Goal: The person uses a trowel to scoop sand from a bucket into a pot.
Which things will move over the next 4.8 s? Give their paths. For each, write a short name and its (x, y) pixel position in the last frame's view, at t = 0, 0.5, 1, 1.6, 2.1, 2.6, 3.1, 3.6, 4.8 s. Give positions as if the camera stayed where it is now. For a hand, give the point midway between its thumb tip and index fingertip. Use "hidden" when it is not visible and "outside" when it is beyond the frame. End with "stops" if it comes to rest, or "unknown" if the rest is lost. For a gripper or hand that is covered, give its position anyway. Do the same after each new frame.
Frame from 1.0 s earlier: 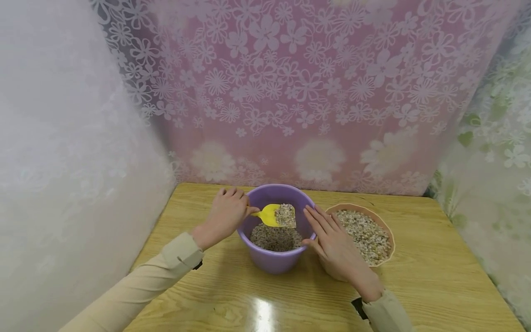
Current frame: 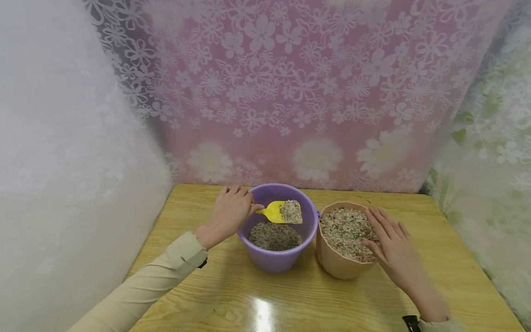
yellow trowel with blue handle: (270, 211) (280, 206) (318, 207) (344, 219) (346, 224) (338, 225) (327, 219) (323, 198) (268, 209)
left hand: (262, 207) (272, 203) (309, 201) (335, 212) (342, 213) (336, 210) (323, 203) (317, 180) (264, 199)
right hand: (366, 225) (386, 233) stops

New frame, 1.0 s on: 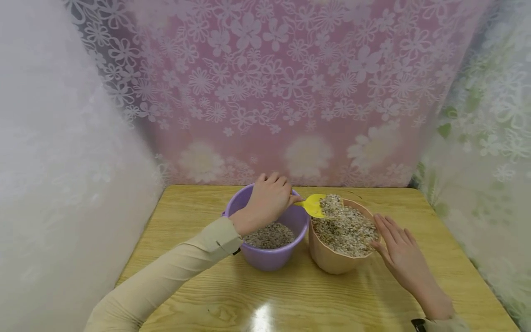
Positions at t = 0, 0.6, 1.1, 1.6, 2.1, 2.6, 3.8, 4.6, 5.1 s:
yellow trowel with blue handle: (309, 204) (334, 215) (337, 219) (329, 221) (318, 216) (313, 195) (259, 207) (249, 223) (260, 220)
left hand: (300, 198) (325, 208) (332, 209) (326, 206) (313, 200) (307, 177) (255, 198) (253, 209) (259, 206)

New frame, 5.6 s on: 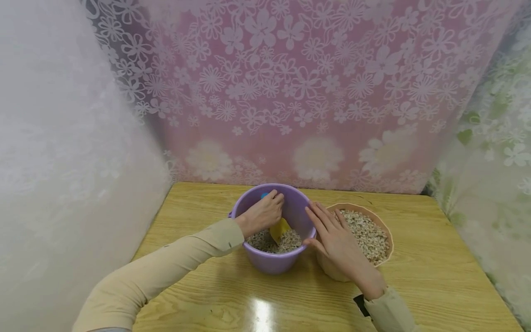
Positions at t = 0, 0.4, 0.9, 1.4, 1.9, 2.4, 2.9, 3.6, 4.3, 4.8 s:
yellow trowel with blue handle: (277, 226) (277, 230) (277, 231) (275, 221) (266, 211) (255, 211) (254, 211) (260, 206) (311, 201) (338, 208)
left hand: (280, 209) (280, 212) (275, 220) (270, 213) (258, 207) (248, 209) (246, 209) (251, 204) (301, 198) (330, 205)
right hand: (311, 224) (312, 224) (312, 224) (312, 224) (312, 223) (313, 224) (335, 218) (386, 230) stops

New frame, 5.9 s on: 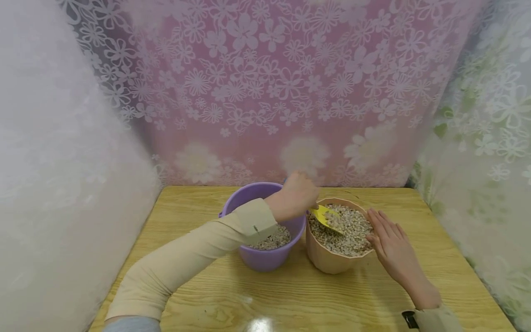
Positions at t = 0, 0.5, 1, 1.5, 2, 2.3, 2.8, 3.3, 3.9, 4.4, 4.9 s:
yellow trowel with blue handle: (319, 213) (311, 215) (302, 189) (266, 191) (251, 216) (252, 220) (258, 220) (265, 220) (270, 233) (266, 233) (266, 229)
left hand: (316, 207) (306, 195) (293, 180) (257, 187) (248, 208) (248, 205) (257, 204) (269, 203) (274, 214) (268, 219) (263, 217)
right hand: (370, 223) (371, 223) (370, 223) (369, 223) (322, 217) (299, 219) (295, 221) stops

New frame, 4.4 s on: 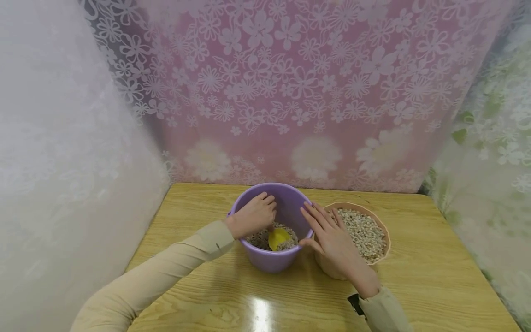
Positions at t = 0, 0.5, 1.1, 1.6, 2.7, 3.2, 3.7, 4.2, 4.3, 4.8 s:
yellow trowel with blue handle: (275, 234) (276, 230) (270, 217) (260, 213) (264, 211) (285, 202) (316, 202) (332, 208) (336, 208) (338, 210)
left hand: (278, 220) (273, 217) (263, 210) (253, 209) (255, 210) (276, 199) (308, 195) (325, 205) (328, 205) (333, 203)
right hand: (308, 225) (307, 225) (307, 224) (307, 223) (326, 221) (374, 223) (380, 227) stops

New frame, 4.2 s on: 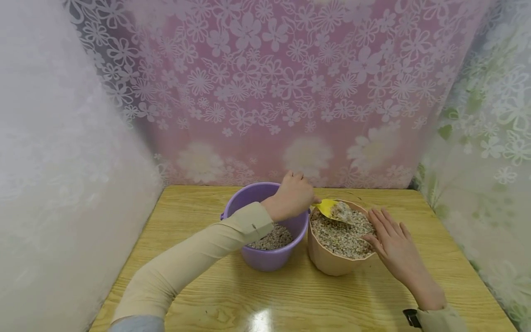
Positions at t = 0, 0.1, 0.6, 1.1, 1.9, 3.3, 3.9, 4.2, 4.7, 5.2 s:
yellow trowel with blue handle: (324, 206) (327, 206) (329, 207) (318, 208) (312, 214) (252, 219) (251, 225) (251, 228) (257, 233) (258, 230)
left hand: (316, 203) (320, 203) (324, 201) (312, 202) (304, 198) (253, 198) (256, 206) (257, 210) (259, 220) (259, 216)
right hand: (370, 223) (370, 223) (371, 224) (371, 223) (372, 224) (298, 223) stops

